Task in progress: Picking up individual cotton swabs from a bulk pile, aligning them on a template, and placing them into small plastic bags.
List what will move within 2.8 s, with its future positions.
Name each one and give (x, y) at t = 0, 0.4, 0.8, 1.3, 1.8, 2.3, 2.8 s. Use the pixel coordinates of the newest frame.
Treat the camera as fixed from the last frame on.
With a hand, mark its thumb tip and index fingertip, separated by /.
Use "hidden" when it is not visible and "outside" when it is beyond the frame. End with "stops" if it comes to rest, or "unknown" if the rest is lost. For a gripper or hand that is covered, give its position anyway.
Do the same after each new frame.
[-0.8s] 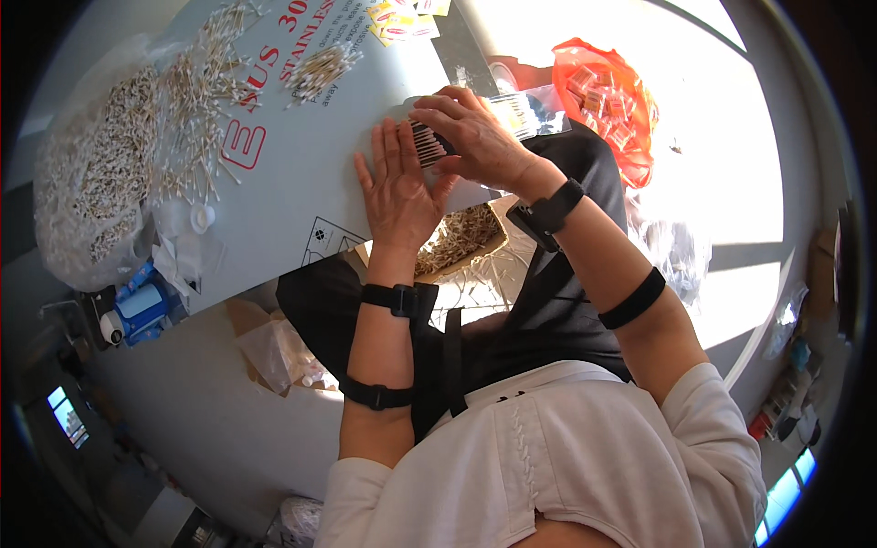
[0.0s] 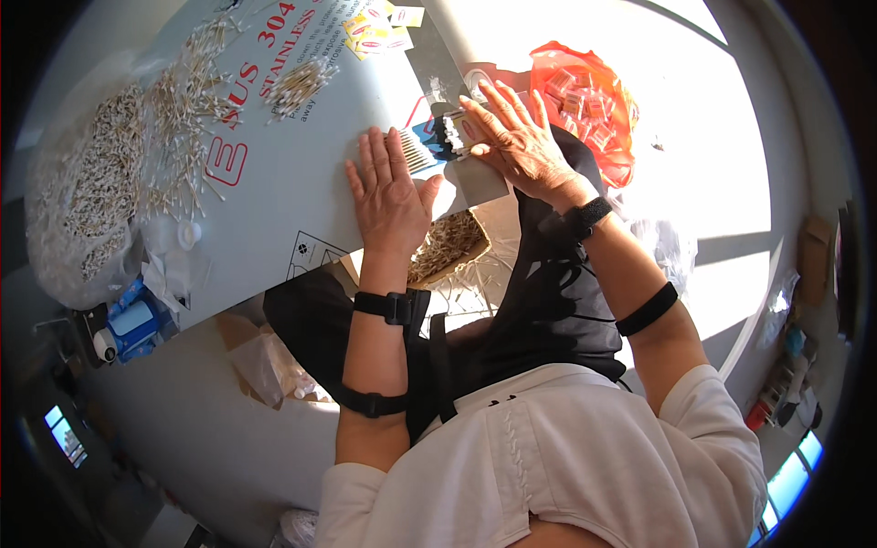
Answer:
aligned bunch of cotton swabs: (427, 143) (439, 137) (433, 135) (462, 131) (472, 126) stops
small bunch of loose cotton swabs: hidden hidden hidden hidden hidden (290, 99) (360, 119)
right hand: (472, 145)/(467, 94) (470, 151)/(461, 103) (528, 96)/(520, 89) (497, 103)/(485, 95) (523, 99)/(511, 93) (426, 175)/(420, 167) (403, 153)/(398, 134)

